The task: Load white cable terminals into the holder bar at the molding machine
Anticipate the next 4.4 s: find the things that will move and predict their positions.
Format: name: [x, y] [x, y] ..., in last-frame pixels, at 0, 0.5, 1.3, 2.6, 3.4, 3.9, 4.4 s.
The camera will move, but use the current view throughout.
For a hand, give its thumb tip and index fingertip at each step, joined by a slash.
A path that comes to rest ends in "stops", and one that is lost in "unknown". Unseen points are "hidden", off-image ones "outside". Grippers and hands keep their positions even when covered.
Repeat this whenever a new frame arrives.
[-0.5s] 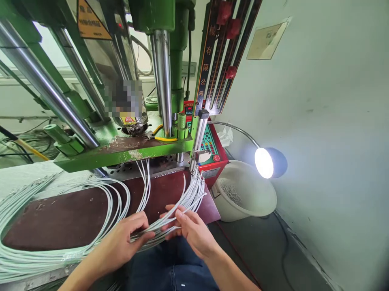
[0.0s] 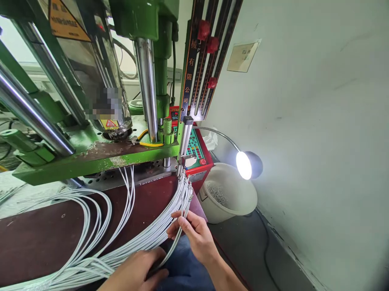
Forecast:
small bunch of white cables with metal terminals: [175, 241] [181, 244] [169, 226] [181, 247] [178, 255] [165, 259] [155, 266]
left hand: [167, 270]/[163, 278] [161, 268]/[160, 277] [115, 260]/[120, 258] [176, 284]/[173, 286] [183, 250]/[186, 258] [171, 237]/[173, 241] [161, 241]/[164, 244]
right hand: [181, 219]/[172, 220] [189, 226]/[187, 231] [190, 209]/[186, 215] [181, 220]/[171, 232] [170, 212]/[159, 211] [152, 211]/[146, 211] [159, 185]/[160, 184]

